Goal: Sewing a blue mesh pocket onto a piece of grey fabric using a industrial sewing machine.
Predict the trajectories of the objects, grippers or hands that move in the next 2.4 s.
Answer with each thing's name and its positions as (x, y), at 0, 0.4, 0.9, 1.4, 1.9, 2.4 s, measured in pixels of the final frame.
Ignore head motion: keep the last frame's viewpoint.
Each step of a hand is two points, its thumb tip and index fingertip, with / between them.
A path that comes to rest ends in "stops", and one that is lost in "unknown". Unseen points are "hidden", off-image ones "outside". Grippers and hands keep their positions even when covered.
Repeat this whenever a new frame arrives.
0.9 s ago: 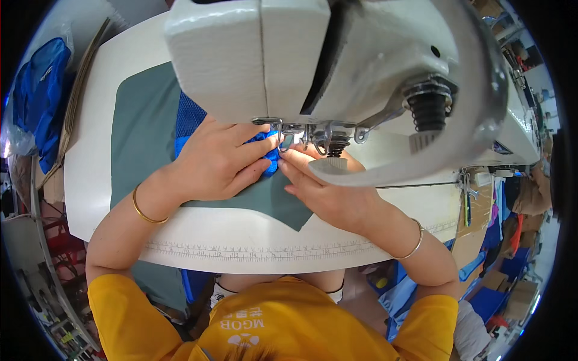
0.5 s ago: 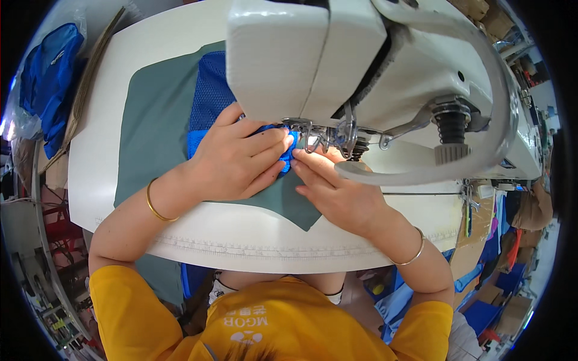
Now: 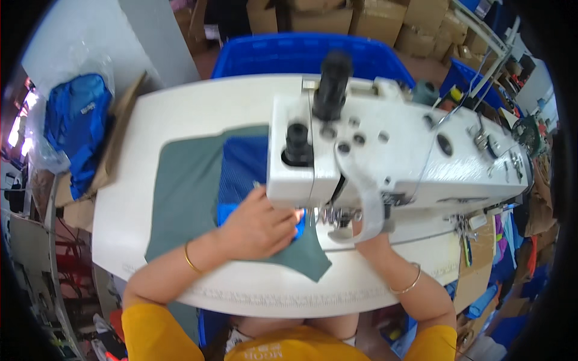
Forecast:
right hand: (347, 205)/(341, 198) (344, 201)/(338, 198) (318, 236)/(316, 228) (313, 231)/(306, 209) (314, 232)/(306, 209) (318, 233)/(312, 209)

